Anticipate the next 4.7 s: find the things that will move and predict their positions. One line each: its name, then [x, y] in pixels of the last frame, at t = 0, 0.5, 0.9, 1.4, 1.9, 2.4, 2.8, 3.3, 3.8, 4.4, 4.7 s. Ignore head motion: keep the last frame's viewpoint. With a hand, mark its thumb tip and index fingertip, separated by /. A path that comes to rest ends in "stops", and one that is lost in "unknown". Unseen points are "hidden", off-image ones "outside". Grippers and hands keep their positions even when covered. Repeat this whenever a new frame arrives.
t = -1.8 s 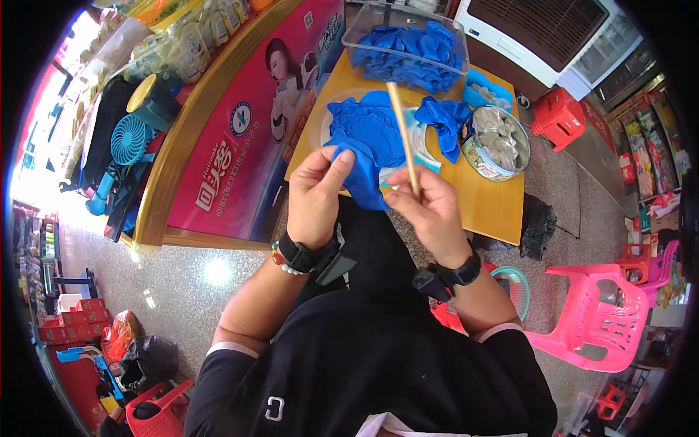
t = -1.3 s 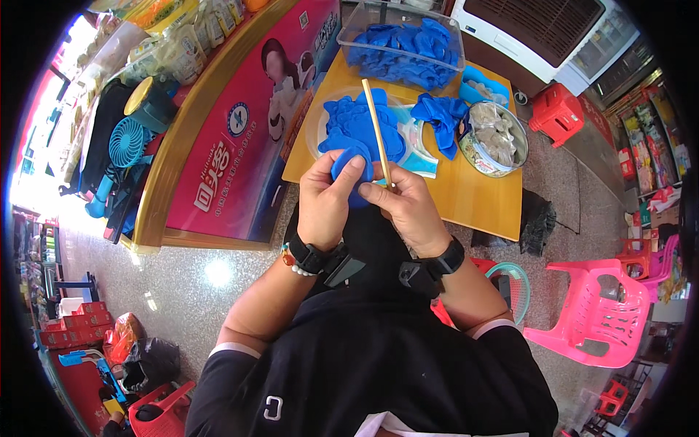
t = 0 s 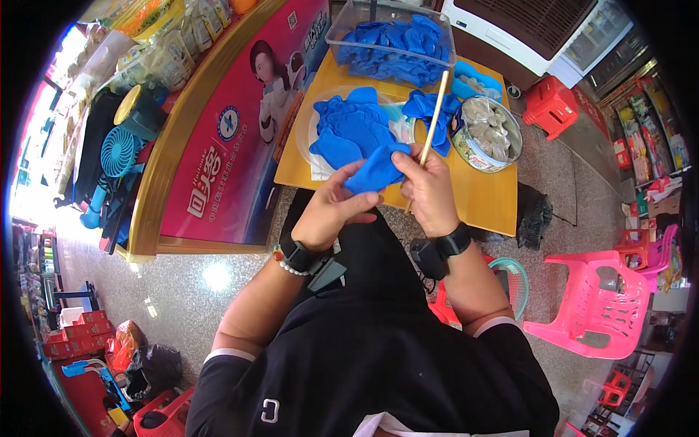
blue fabric piece: [378, 169] [432, 106] [430, 103] hidden hidden hidden hidden hidden hidden hidden hidden
wooden stick: [430, 135] [471, 110] [460, 104] [435, 157] stops
blue fabric piece: hidden [338, 146] [365, 141] [368, 144] [374, 163] [370, 183] [365, 198] [358, 202] [363, 219] [358, 213] [357, 202]
left hand: [370, 186]/[373, 181] [350, 168]/[351, 164] [350, 157]/[361, 146] [346, 152]/[348, 150] [357, 146]/[355, 150] [367, 184]/[371, 186] [375, 195]/[379, 190] [370, 197]/[374, 192] [372, 213]/[377, 208] [366, 208]/[371, 203] [364, 193]/[369, 192]
right hand: [400, 153]/[405, 157] [449, 111]/[450, 117] [440, 110]/[453, 107] [436, 173]/[440, 154] [386, 169]/[384, 170] [388, 186]/[391, 196] [382, 207]/[400, 214] [376, 217]/[374, 216] [381, 228]/[396, 234] [374, 232]/[392, 232] [367, 216]/[387, 220]

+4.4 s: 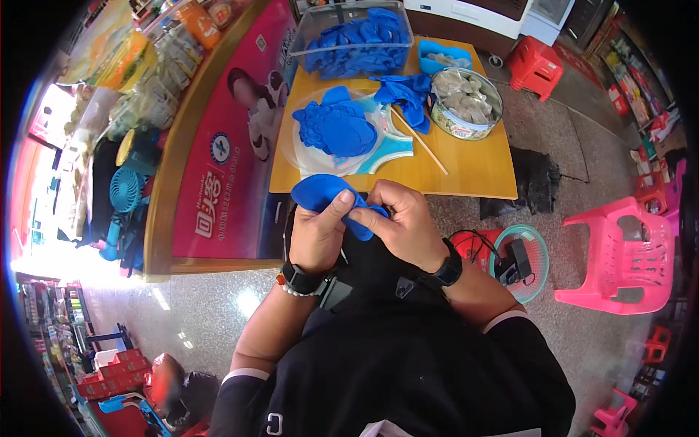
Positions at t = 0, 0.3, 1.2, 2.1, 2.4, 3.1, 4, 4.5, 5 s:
blue fabric piece: [336, 200] [338, 191] [338, 180] [342, 168] [331, 168] [336, 190] [337, 178] [343, 185] [355, 192]
left hand: [343, 194]/[348, 189] [342, 181]/[348, 180] [338, 182]/[346, 174] [340, 188]/[335, 178] [337, 181]/[327, 182] [337, 176]/[325, 176] [339, 186]/[341, 182] [328, 177]/[348, 166] [338, 183]/[348, 172]
right hand: [355, 215]/[375, 213] [349, 202]/[370, 203] [349, 194]/[368, 194] [351, 182]/[363, 173] [347, 188]/[355, 188] [352, 165]/[358, 160] [353, 174]/[359, 173] [353, 175]/[356, 169] [361, 168]/[362, 163]

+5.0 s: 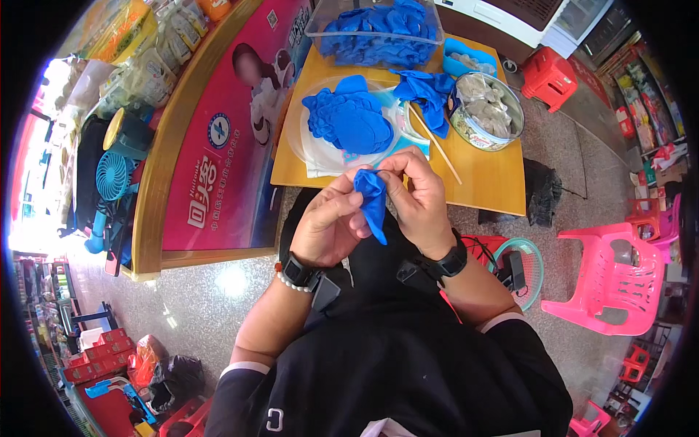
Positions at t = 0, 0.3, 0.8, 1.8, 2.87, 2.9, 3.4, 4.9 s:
blue fabric piece: [372, 201] [384, 215] [360, 182] [354, 187] [347, 194] [345, 194] [369, 201] [365, 196]
left hand: [356, 191]/[367, 178] [373, 195]/[385, 197] [346, 195]/[349, 188] [329, 196]/[340, 182] [344, 184]/[335, 182] [343, 184]/[333, 182] [354, 198]/[355, 191] [357, 183]/[345, 184]
right hand: [381, 174]/[382, 169] [386, 167]/[389, 169] [390, 172]/[392, 169] [390, 171]/[392, 169] [366, 219]/[377, 213] [364, 222]/[375, 216] [375, 184]/[382, 178] [370, 183]/[377, 185]

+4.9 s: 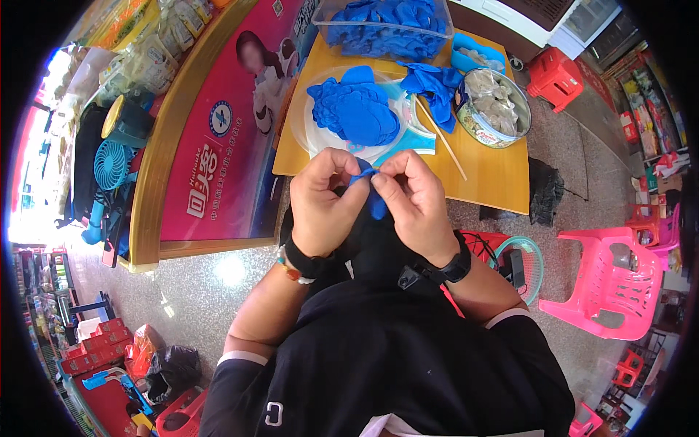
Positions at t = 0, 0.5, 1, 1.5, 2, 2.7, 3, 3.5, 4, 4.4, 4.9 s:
blue fabric piece: [371, 189] [355, 187] [379, 196] [351, 180] [349, 196] [362, 189] [374, 177] [363, 181] [381, 181] [349, 206] [326, 173]
left hand: [363, 176]/[351, 176] [356, 161]/[343, 167] [385, 191]/[374, 179] [368, 186]/[361, 171] [351, 186]/[353, 168] [363, 173]/[352, 168] [349, 191]/[349, 169] [362, 172]/[360, 168] [364, 182]/[363, 177] [349, 166]/[369, 190] [303, 144]/[320, 148]
right hand: [377, 177]/[385, 178] [374, 179]/[377, 173] [387, 175]/[383, 170] [374, 189]/[379, 168] [351, 226]/[354, 225] [373, 181]/[375, 182] [395, 157]/[393, 165] [368, 188]/[366, 184] [400, 160]/[395, 163] [374, 175]/[369, 173] [450, 159]/[454, 157]

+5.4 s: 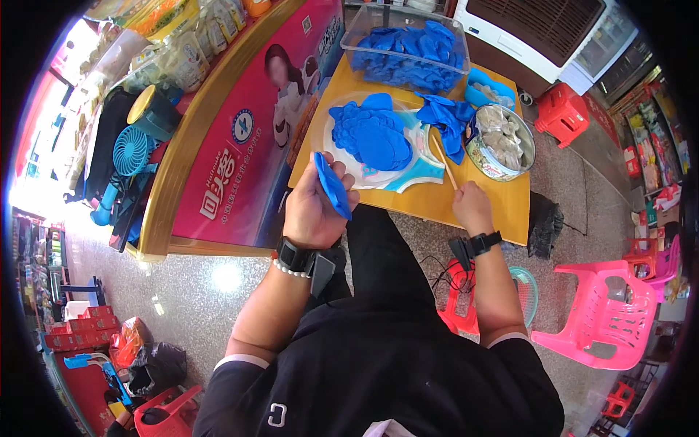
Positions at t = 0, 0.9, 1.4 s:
wooden stick: [450, 172] [374, 218] [387, 212]
blue fabric piece: [332, 186] [340, 182] [351, 178]
left hand: [316, 157]/[329, 159] [324, 161]/[329, 154] [351, 179]/[356, 165]
right hand: [457, 192]/[464, 193] [405, 242]/[400, 238] [405, 233]/[393, 232]

